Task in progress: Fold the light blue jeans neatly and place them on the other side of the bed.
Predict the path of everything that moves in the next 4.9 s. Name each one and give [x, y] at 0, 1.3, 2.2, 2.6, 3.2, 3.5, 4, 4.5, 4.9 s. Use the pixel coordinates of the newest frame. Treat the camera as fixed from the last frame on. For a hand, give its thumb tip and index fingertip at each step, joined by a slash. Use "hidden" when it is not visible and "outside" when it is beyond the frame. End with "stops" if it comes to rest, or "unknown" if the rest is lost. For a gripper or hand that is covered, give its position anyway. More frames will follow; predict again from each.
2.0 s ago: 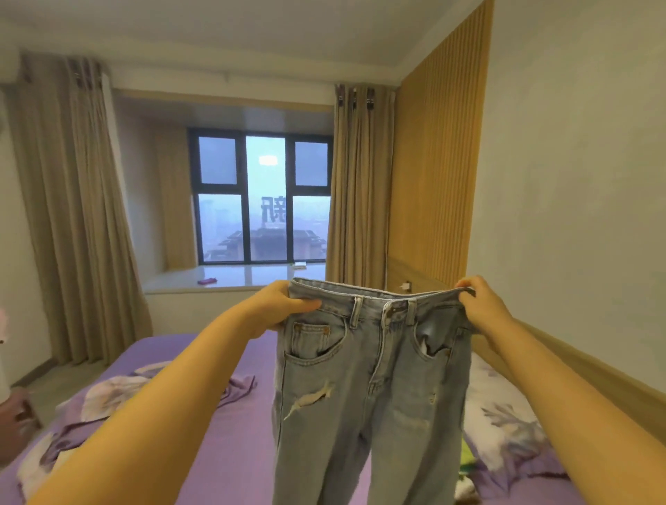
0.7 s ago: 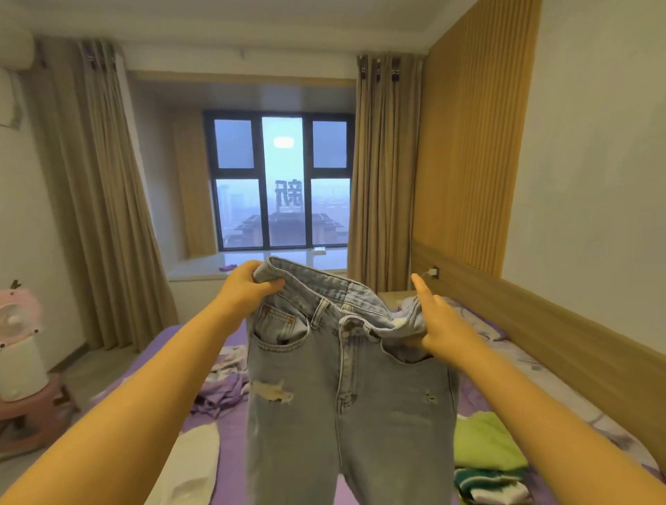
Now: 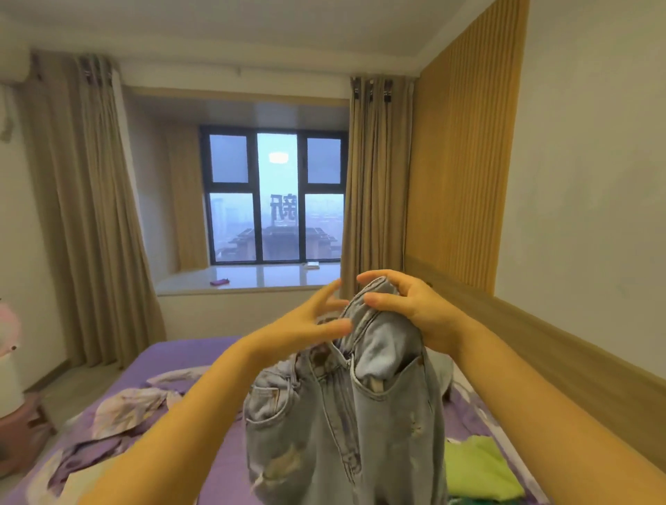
light blue ripped jeans: [349, 422] [376, 434] [361, 428] [357, 426] [369, 444] [389, 438] [389, 429] [371, 406] [379, 420]
left hand: [361, 317]/[354, 282] [394, 352]/[394, 349] [374, 315]/[377, 320] [372, 297]/[375, 311] [366, 379]/[365, 358] [351, 425]/[335, 376] [307, 351]/[306, 345] [359, 293]/[354, 295] [359, 292]/[372, 298]
right hand: [365, 297]/[357, 280] [394, 346]/[393, 347] [387, 381]/[374, 350] [388, 383]/[378, 358] [382, 309]/[379, 312] [394, 310]/[390, 313] [439, 306]/[442, 319] [384, 304]/[389, 304] [373, 321]/[360, 302]

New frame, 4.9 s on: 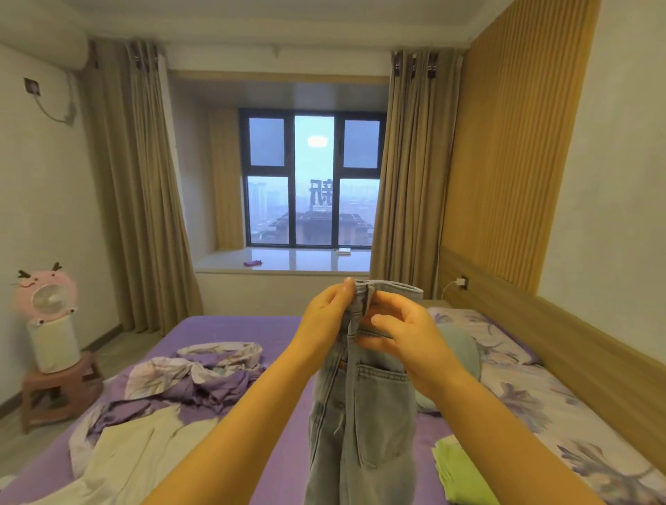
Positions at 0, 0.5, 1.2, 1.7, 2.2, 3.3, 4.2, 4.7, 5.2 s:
light blue ripped jeans: [364, 427] [370, 413] [333, 342] [347, 488] outside outside outside outside outside
left hand: [356, 281]/[371, 289] [339, 274]/[358, 265] [317, 153]/[283, 111] [340, 352]/[319, 337] [287, 466]/[281, 445] outside outside outside outside
right hand: [370, 316]/[357, 293] [403, 325]/[415, 279] [349, 187]/[357, 181] [314, 380]/[327, 352] outside outside outside outside outside

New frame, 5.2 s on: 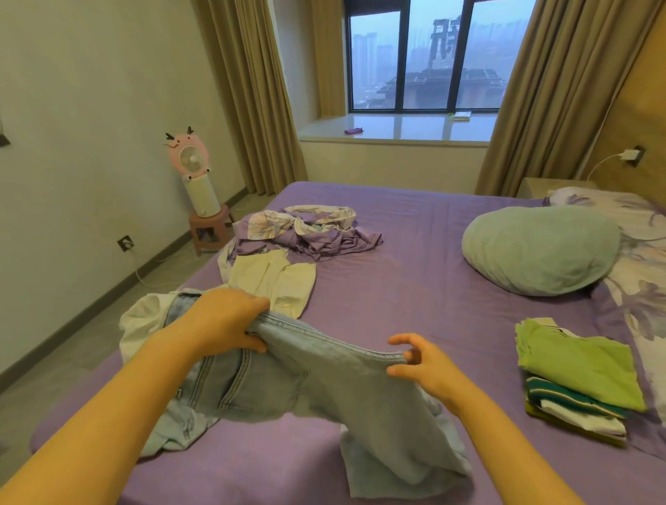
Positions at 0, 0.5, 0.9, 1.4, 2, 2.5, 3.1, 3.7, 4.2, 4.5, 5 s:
light blue ripped jeans: [354, 390] [398, 328] [450, 301] outside [420, 466] [337, 452] [332, 425] [333, 436] [340, 446] [364, 456] [382, 462]
left hand: [269, 341]/[260, 316] [309, 271]/[294, 233] [368, 215]/[319, 197] [590, 183]/[452, 178] [358, 415]/[322, 405] [281, 406]/[252, 408] [291, 380]/[275, 378] [315, 414]/[319, 389] [316, 417]/[318, 396] [366, 443]/[365, 426] outside
right hand: [386, 368]/[383, 344] [442, 277]/[440, 273] [539, 213]/[528, 214] outside [423, 410]/[423, 421] [342, 399]/[351, 410] [342, 379]/[352, 384] [326, 408]/[332, 389] [339, 418]/[343, 402] [385, 446]/[388, 433] outside

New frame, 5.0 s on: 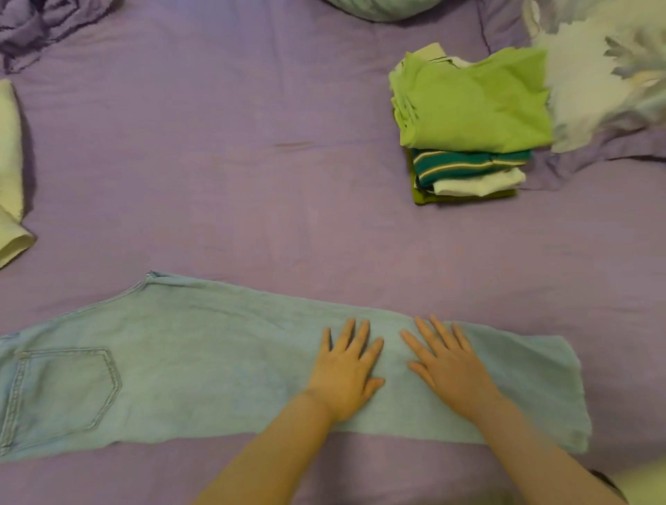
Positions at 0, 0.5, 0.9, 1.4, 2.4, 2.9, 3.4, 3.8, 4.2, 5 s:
light blue ripped jeans: [255, 364] [279, 372] [275, 391] [185, 390] [242, 363] [242, 353] [253, 345] [290, 340] [299, 335] [287, 346]
left hand: [379, 385]/[368, 364] [481, 371]/[452, 325] [408, 316]/[387, 283] [93, 307]/[89, 279] [256, 308]/[269, 273] [272, 280]/[267, 276] [379, 290]/[374, 280] [404, 271]/[395, 260] [400, 258]/[393, 250] [403, 343]/[398, 322]
right hand: [411, 350]/[410, 336] [499, 338]/[505, 350] [400, 291]/[404, 271] [231, 398]/[227, 339] [346, 306]/[339, 303] [409, 305]/[407, 308] [425, 307]/[424, 307] [444, 264]/[440, 259] [494, 261]/[484, 245] [474, 375]/[476, 365]

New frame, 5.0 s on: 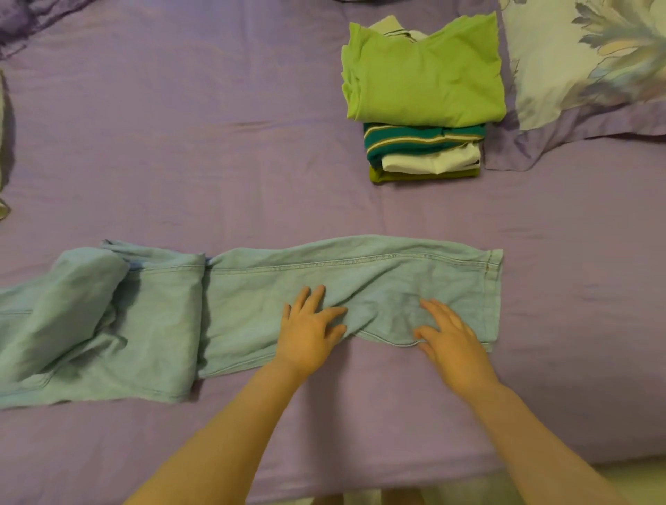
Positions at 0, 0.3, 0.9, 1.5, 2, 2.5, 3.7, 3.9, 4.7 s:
light blue ripped jeans: [224, 318] [234, 321] [253, 317] [267, 305] [278, 310] [264, 312] [210, 316] [195, 316] [122, 320]
left hand: [343, 321]/[344, 300] [336, 324]/[341, 301] [365, 271]/[365, 259] [375, 238]/[374, 236] [459, 315]/[444, 284] [443, 320]/[421, 283] [146, 333]/[144, 291] [97, 313]/[34, 278] [34, 264]/[60, 268]
right hand: [421, 359]/[421, 348] [471, 380]/[472, 371] [473, 267]/[480, 272] [488, 241]/[494, 233] [498, 290]/[521, 262] [475, 296]/[476, 268] [239, 337]/[231, 290] [217, 289]/[226, 255] [96, 280]/[122, 258]

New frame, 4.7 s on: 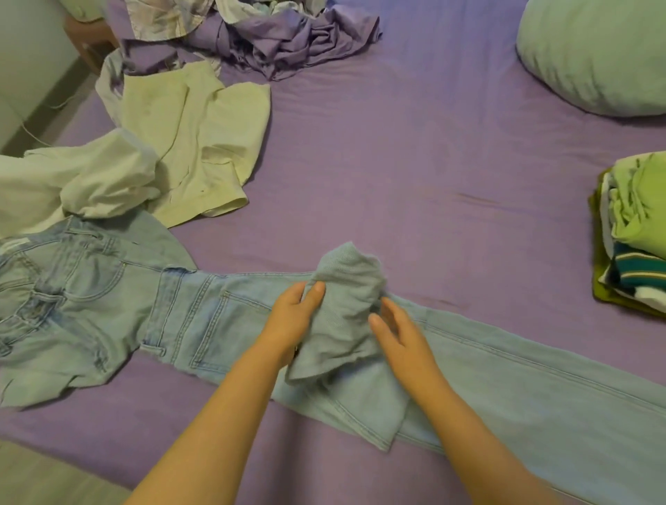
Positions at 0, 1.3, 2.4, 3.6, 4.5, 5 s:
light blue ripped jeans: [375, 359] [510, 407] [437, 389] [386, 358] [408, 363] [429, 368]
left hand: [321, 281]/[332, 289] outside [454, 347]/[465, 318] [337, 257]/[345, 262] [394, 355]/[391, 292] [468, 399]/[478, 339]
right hand: [368, 315]/[373, 296] outside [527, 407]/[521, 393] [403, 290]/[404, 289] [482, 329]/[484, 328] [526, 341]/[540, 349]

